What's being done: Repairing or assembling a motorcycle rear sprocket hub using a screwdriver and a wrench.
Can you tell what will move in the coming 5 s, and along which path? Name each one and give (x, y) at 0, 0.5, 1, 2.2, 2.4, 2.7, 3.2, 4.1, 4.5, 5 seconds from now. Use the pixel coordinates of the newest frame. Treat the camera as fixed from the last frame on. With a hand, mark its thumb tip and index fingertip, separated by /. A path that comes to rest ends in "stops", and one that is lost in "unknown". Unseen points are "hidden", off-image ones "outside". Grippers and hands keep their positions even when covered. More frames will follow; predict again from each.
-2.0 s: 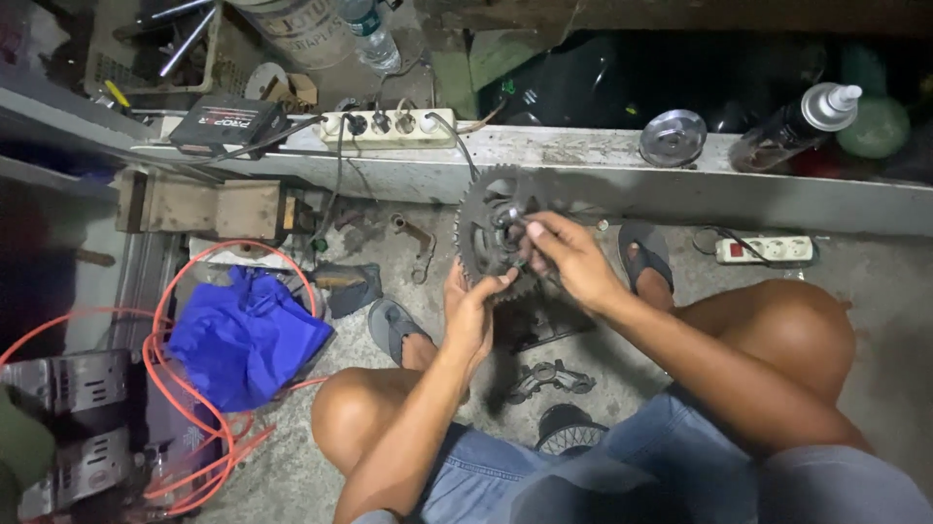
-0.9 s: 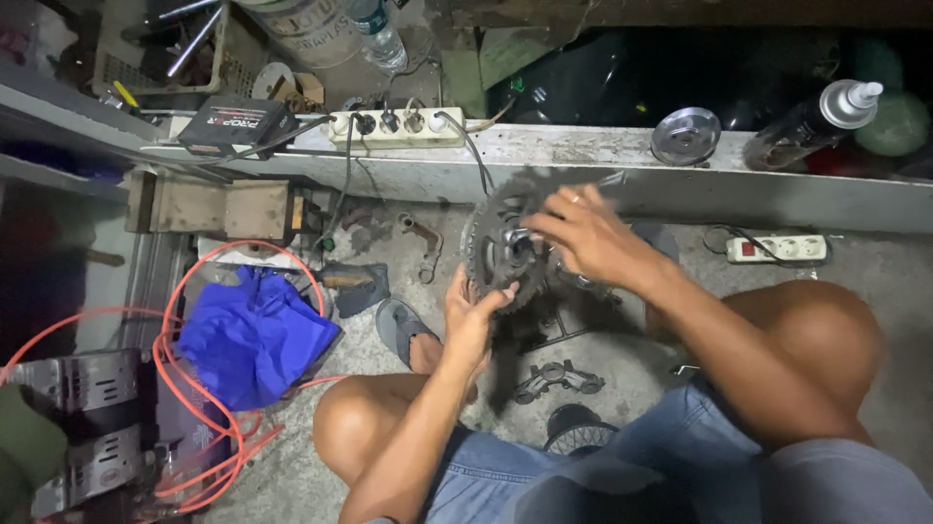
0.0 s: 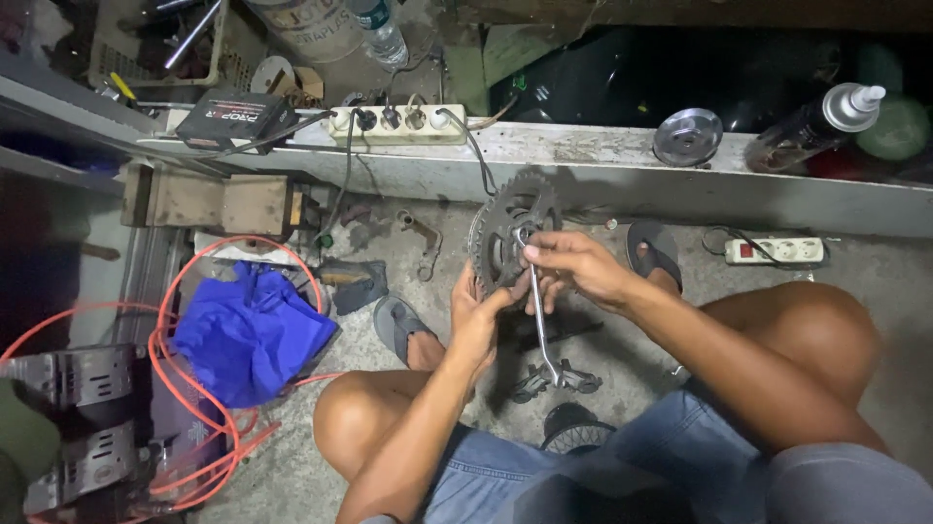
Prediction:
metal sprocket with hub: (513, 242) (509, 237) (515, 242) (502, 234) (527, 237) (540, 240) (577, 296) (501, 214) (509, 218) (515, 228)
silver offset ring wrench: (538, 309) (576, 204) (558, 229) (609, 219) (622, 214) (633, 212) (608, 244) (571, 276) (534, 302) (534, 307)
left hand: (523, 291)/(505, 253) (517, 295)/(494, 257) (524, 294)/(502, 256) (496, 281)/(487, 258) (513, 290)/(512, 248) (486, 237)/(514, 227) (546, 275)/(549, 254) (442, 223)/(465, 223) (459, 233)/(476, 236) (466, 239)/(482, 245)
right hand: (524, 247)/(522, 263) (548, 241)/(544, 234) (527, 236)/(534, 226) (577, 210)/(586, 217) (588, 203)/(602, 224) (600, 192)/(603, 221) (571, 263)/(586, 262) (553, 250)/(538, 246) (526, 266)/(511, 275) (528, 269)/(513, 279)

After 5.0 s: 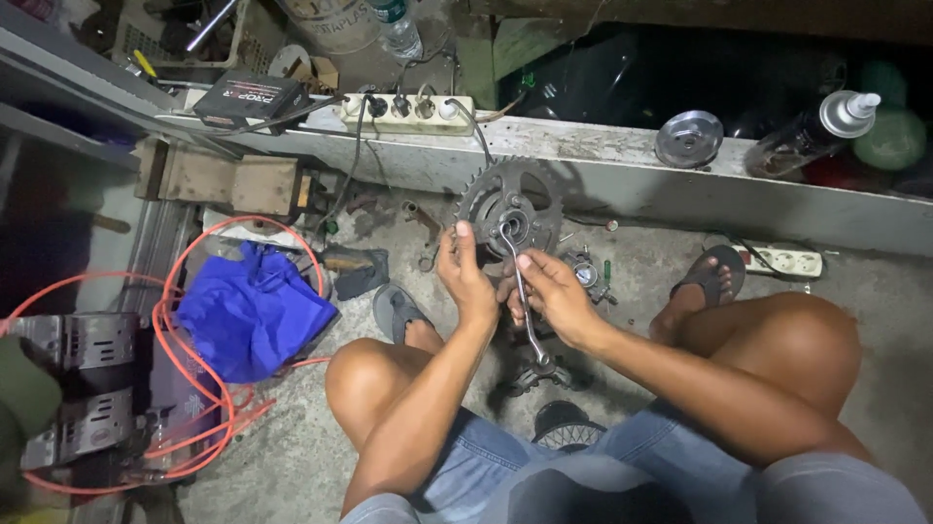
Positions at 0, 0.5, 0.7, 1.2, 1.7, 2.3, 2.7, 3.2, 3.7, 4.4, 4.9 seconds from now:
metal sprocket with hub: (509, 217) (511, 220) (508, 221) (516, 249) (507, 246) (514, 236) (512, 241) (519, 254) (518, 235) stops
silver offset ring wrench: (523, 295) (520, 302) (530, 285) (578, 217) (550, 257) (514, 312) (544, 263) (599, 226) (518, 316) (510, 319) (509, 319)
left hand: (460, 224)/(476, 232) (463, 227)/(472, 231) (457, 224)/(470, 227) (530, 248)/(499, 249) (483, 222)/(472, 234) (475, 226)/(475, 229) (466, 221)/(470, 226) (483, 226)/(484, 231) stops
right hand: (520, 258)/(505, 267) (514, 261)/(501, 272) (517, 256)/(508, 265) (544, 247)/(552, 248) (545, 251)/(540, 241) (514, 276)/(505, 276) (526, 259)/(521, 252) (579, 224)/(565, 219) (521, 280)/(510, 279) (514, 281)/(502, 282) (511, 278)/(502, 277)

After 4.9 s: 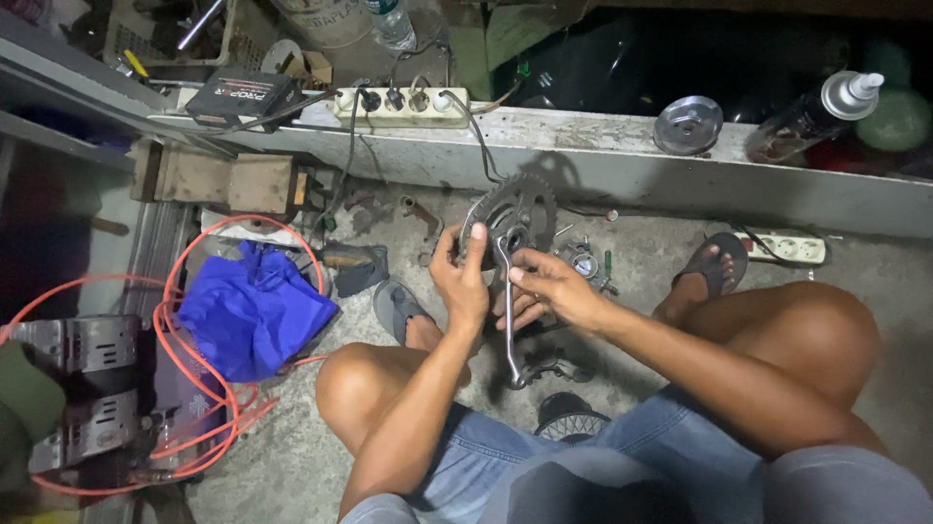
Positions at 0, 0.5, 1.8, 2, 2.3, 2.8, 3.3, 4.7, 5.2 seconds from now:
metal sprocket with hub: (510, 230) (518, 249) (496, 225) (498, 224) (502, 229) (498, 230) (495, 230) (479, 231) (495, 241)
silver offset ring wrench: (509, 313) (576, 204) (496, 309) (497, 309) (506, 310) (501, 310) (495, 315) (493, 319) (549, 229)
left hand: (478, 224)/(477, 227) (498, 225)/(488, 232) (460, 223)/(461, 223) (459, 224)/(461, 225) (464, 228)/(465, 226) (453, 231)/(457, 230) (460, 232)/(458, 227) (450, 232)/(445, 230) (470, 230)/(464, 228)
right hand: (510, 271)/(501, 270) (559, 229)/(546, 235) (499, 274)/(488, 276) (499, 274)/(489, 275) (502, 275)/(491, 277) (501, 277)/(492, 280) (497, 277)/(485, 278) (493, 281)/(482, 289) (533, 243)/(522, 243)

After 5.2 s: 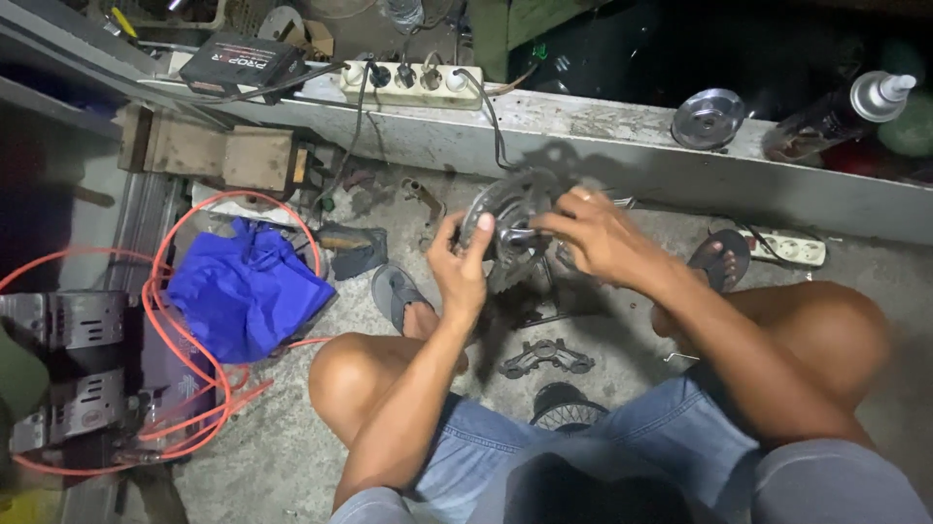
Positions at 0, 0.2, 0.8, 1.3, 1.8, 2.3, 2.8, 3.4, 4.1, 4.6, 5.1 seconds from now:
metal sprocket with hub: (513, 229) (529, 231) (532, 238) (536, 215) (521, 226) (524, 236) (531, 237) (518, 222) (522, 214) (523, 231) (527, 216)
silver offset ring wrench: (569, 218) (605, 188) (577, 279) (525, 294) (563, 248) (593, 216) (600, 203) (546, 287) (528, 293) (597, 189) (525, 304)
left hand: (490, 216)/(480, 214) (534, 221)/(509, 217) (511, 210)/(498, 222) (492, 204)/(493, 209) (488, 207)/(483, 216) (546, 235)/(508, 235) (556, 234)/(520, 241) (486, 203)/(479, 211) (494, 204)/(488, 203) (520, 217)/(497, 217) (490, 206)/(490, 208)
right hand: (551, 232)/(539, 232) (578, 227)/(568, 226) (577, 249)/(566, 248) (530, 260)/(518, 265) (544, 247)/(539, 244) (562, 236)/(568, 235) (569, 247)/(577, 234) (531, 266)/(532, 255) (518, 266)/(516, 267) (572, 220)/(557, 217) (521, 274)/(508, 286)

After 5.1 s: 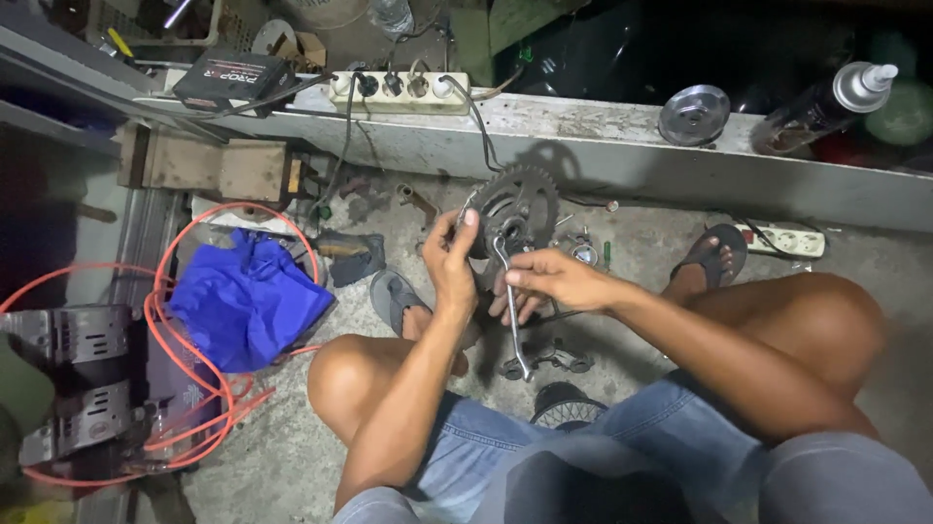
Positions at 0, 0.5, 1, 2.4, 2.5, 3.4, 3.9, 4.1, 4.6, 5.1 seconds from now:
metal sprocket with hub: (510, 220) (511, 219) (515, 219) (509, 244) (508, 247) (500, 248) (486, 239) (497, 235) (470, 242) (506, 227)
silver offset ring wrench: (512, 307) (501, 303) (498, 298) (568, 226) (574, 217) (517, 249) (531, 249) (556, 224) (558, 240) (579, 189)
left hand: (472, 211)/(474, 213) (461, 215)/(471, 217) (461, 214)/(471, 217) (495, 218)/(483, 223) (506, 226)/(488, 228) (516, 245)/(476, 250) (490, 227)/(461, 236) (492, 227)/(470, 232) (480, 235)/(446, 240) (481, 225)/(465, 224)
right hand: (506, 277)/(494, 289) (498, 272)/(486, 284) (495, 268)/(483, 277) (535, 256)/(539, 244) (535, 250)/(545, 236) (525, 262)/(522, 254) (552, 276)/(550, 265) (581, 243)/(576, 229) (579, 251)/(574, 243) (575, 203)/(584, 188)

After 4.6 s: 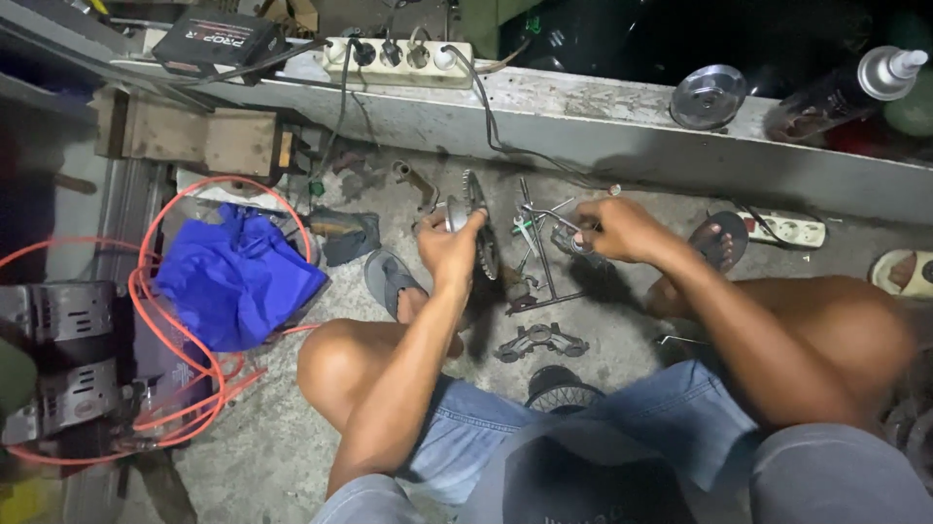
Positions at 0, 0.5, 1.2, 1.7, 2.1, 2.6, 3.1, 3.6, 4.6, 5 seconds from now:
metal sprocket with hub: (472, 224) (510, 210) (536, 209) (531, 213) (534, 218) (535, 222) (538, 217) (519, 206) (505, 201) (505, 201)
silver offset ring wrench: (563, 224) (588, 172) (614, 196) (607, 199) (608, 202) (607, 205) (615, 202) (610, 175) (562, 219) (609, 177)
left hand: (483, 217)/(447, 221) (485, 207)/(468, 205) (499, 190)/(497, 203) (520, 200)/(501, 209) (520, 236)/(496, 235) (547, 247)/(510, 223) (540, 242)/(503, 215) (477, 198)/(476, 208) (459, 187)/(461, 200) (466, 185)/(467, 199)
right hand: (584, 237)/(579, 228) (583, 187)/(593, 171) (582, 169)/(587, 194) (572, 182)/(575, 195) (576, 185)/(576, 199) (575, 189)/(573, 200) (584, 183)/(582, 202) (610, 199)/(611, 184) (600, 232)/(571, 216) (591, 193)/(605, 180)

